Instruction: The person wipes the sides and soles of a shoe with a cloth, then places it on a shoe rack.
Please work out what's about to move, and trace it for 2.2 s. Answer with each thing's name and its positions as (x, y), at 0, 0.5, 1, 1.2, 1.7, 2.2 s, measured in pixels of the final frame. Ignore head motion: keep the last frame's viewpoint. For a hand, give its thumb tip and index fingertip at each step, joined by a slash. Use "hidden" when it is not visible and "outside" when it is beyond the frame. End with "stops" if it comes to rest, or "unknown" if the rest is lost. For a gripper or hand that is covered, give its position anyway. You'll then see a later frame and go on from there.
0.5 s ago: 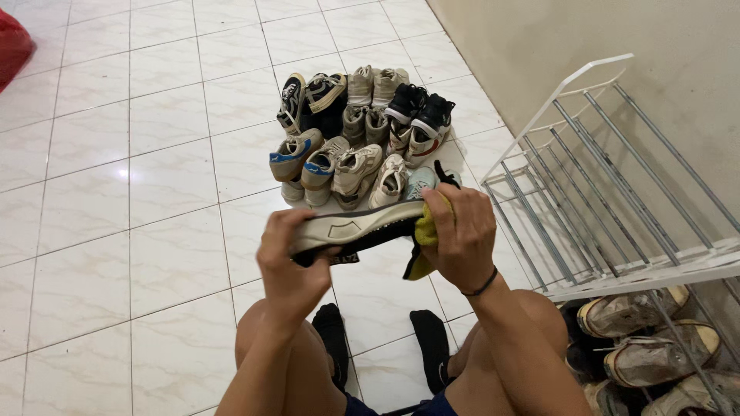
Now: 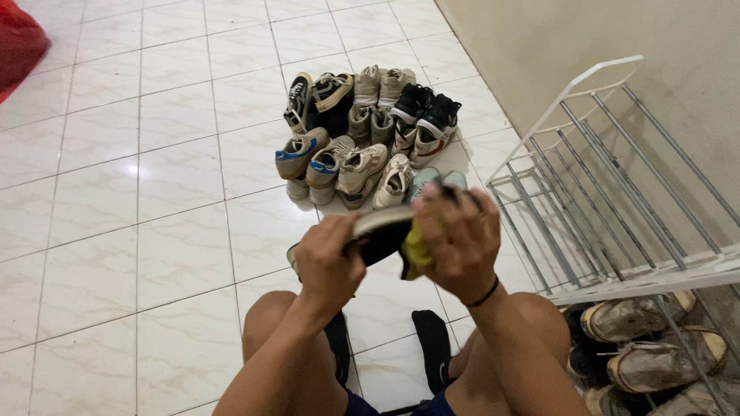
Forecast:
black sneaker with white sole: (379, 233) (394, 228) (389, 225) (397, 234) (399, 236) (387, 215)
yellow cloth: (415, 245) (439, 230) (404, 234) (424, 219) (421, 227) (393, 257)
left hand: (353, 237)/(359, 213) (368, 229)/(368, 218) (369, 232)/(368, 220) (379, 239)/(378, 223) (384, 238)/(385, 225) (363, 215)/(375, 227)
right hand: (412, 224)/(413, 200) (435, 220)/(480, 208) (387, 230)/(402, 202) (431, 203)/(449, 172) (411, 216)/(430, 191) (386, 242)/(392, 222)

